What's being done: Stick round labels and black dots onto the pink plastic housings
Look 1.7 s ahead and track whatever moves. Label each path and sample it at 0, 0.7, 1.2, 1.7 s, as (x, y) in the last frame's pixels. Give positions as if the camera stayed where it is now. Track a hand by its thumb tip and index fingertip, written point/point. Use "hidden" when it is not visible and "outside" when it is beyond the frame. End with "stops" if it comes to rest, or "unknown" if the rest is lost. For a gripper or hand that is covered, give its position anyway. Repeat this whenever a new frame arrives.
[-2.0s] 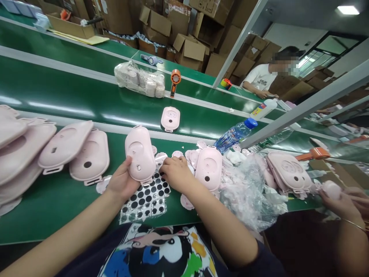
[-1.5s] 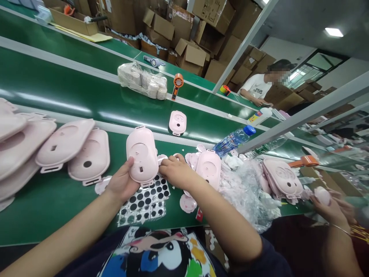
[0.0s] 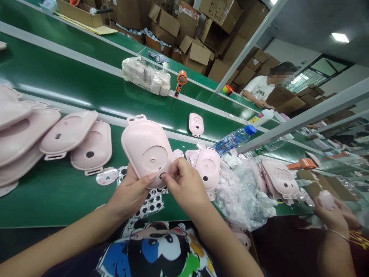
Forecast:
pink plastic housing: (148, 152) (137, 132) (148, 141) (169, 155)
round pink label: (186, 197) (186, 197) (188, 189) (169, 162)
black dot sticker: (163, 176) (141, 146) (153, 158) hidden
left hand: (155, 171)/(143, 147) (139, 137)/(137, 124) (150, 147)/(145, 137) (162, 166)/(162, 152)
right hand: (167, 175)/(174, 176) (187, 201)/(186, 194) (188, 192)/(183, 189) (167, 170)/(164, 157)

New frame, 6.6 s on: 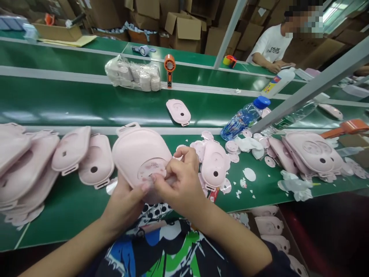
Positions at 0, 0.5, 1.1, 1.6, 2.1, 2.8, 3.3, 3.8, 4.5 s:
pink plastic housing: (143, 162) (148, 176) (123, 189) (129, 188) (128, 179) (134, 187) (129, 182) (129, 186) (130, 189)
round pink label: (153, 171) (150, 181) (125, 182) (132, 181) (136, 182) (137, 194) (132, 192) (134, 193) (135, 195)
black dot sticker: hidden hidden hidden hidden (135, 192) (136, 206) (137, 218) hidden hidden
left hand: (155, 178)/(142, 153) (149, 172)/(147, 160) (127, 175)/(129, 170) (135, 174)/(135, 170) (135, 182)/(132, 160) (136, 189)/(137, 166) (136, 183)/(131, 161) (134, 189)/(130, 166) (132, 183)/(131, 162)
right hand: (158, 175)/(168, 177) (162, 180)/(172, 151) (170, 184)/(166, 187) (170, 184)/(169, 189) (144, 192)/(153, 190) (164, 205)/(141, 190) (156, 211)/(138, 203) (162, 212)/(140, 194) (161, 217)/(140, 199)

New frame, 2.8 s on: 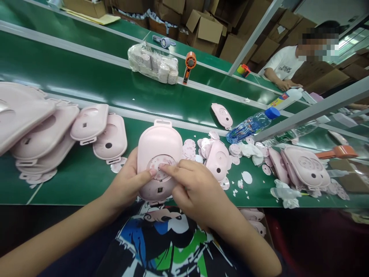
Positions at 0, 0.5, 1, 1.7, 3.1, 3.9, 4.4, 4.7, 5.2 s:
pink plastic housing: (160, 161) (157, 156) (158, 159) (161, 161) (154, 141) (176, 90) (170, 91) stops
round pink label: (161, 167) (163, 163) (161, 166) (163, 167) (165, 154) (176, 90) (170, 91) stops
black dot sticker: (169, 173) (172, 181) hidden hidden (171, 174) (173, 91) (170, 94) stops
left hand: (157, 165)/(154, 147) (156, 160)/(150, 142) (155, 165)/(149, 146) (155, 159)/(151, 142) (151, 153)/(133, 124) (172, 95)/(169, 90) (122, 105)/(112, 101) (112, 127)/(95, 120) (74, 129)/(71, 133)
right hand: (180, 183)/(160, 167) (177, 183)/(165, 174) (179, 187)/(159, 170) (177, 192)/(159, 174) (172, 174)/(174, 173) (189, 173)/(198, 150) (194, 186)/(189, 176) (164, 145)/(159, 143) (150, 135)/(152, 128)

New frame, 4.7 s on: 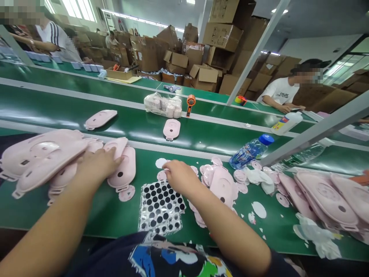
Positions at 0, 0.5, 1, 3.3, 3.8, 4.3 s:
pink plastic housing: (123, 168) (123, 168) (117, 170) (177, 128) (188, 132) (188, 132)
left hand: (127, 158)/(116, 153) (100, 162)/(97, 164) (119, 176)/(109, 176) (170, 123)/(168, 124) unknown
right hand: (168, 174)/(164, 171) (157, 163)/(159, 157) (162, 166)/(161, 159) (192, 225)/(186, 222) (203, 217)/(197, 216) (194, 186)/(189, 180)

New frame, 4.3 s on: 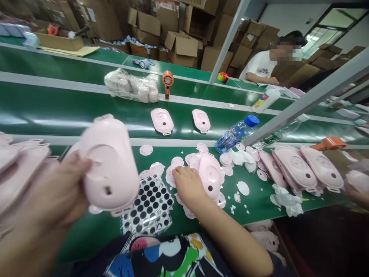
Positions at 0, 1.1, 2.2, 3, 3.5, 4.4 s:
pink plastic housing: hidden (101, 231) (119, 252) (158, 232) (157, 227) (129, 191)
round pink label: hidden (164, 192) (140, 213) (155, 215) (155, 216) (134, 184)
right hand: (180, 181)/(174, 174) (160, 181)/(155, 177) (153, 224)/(157, 192) (161, 221)/(176, 165) (155, 218)/(175, 168) (167, 205)/(167, 209)

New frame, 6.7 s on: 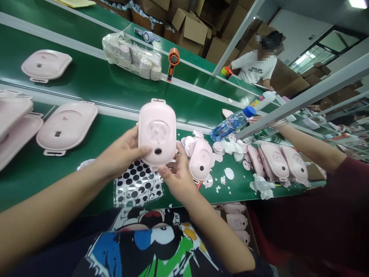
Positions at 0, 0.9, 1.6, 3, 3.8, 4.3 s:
pink plastic housing: (157, 133) (149, 100) stops
pink plastic housing: (201, 160) (182, 153) (153, 162) (161, 165) (175, 87) (175, 87)
pink plastic housing: (46, 65) (46, 65) (46, 65) (46, 65) (132, 82) hidden
round pink label: (157, 133) (149, 98) stops
round pink label: hidden hidden (161, 158) (162, 168) (176, 85) (176, 85)
black dot sticker: (158, 152) (146, 104) stops
left hand: (154, 143)/(151, 123) (180, 145)/(182, 144) (150, 166)/(149, 150) (154, 160)/(154, 153) (139, 73)/(137, 74) unknown
right hand: (160, 165)/(172, 144) (186, 176)/(191, 150) (172, 158)/(165, 158) (168, 172)/(191, 142) (198, 185)/(198, 172) (169, 182)/(163, 177)

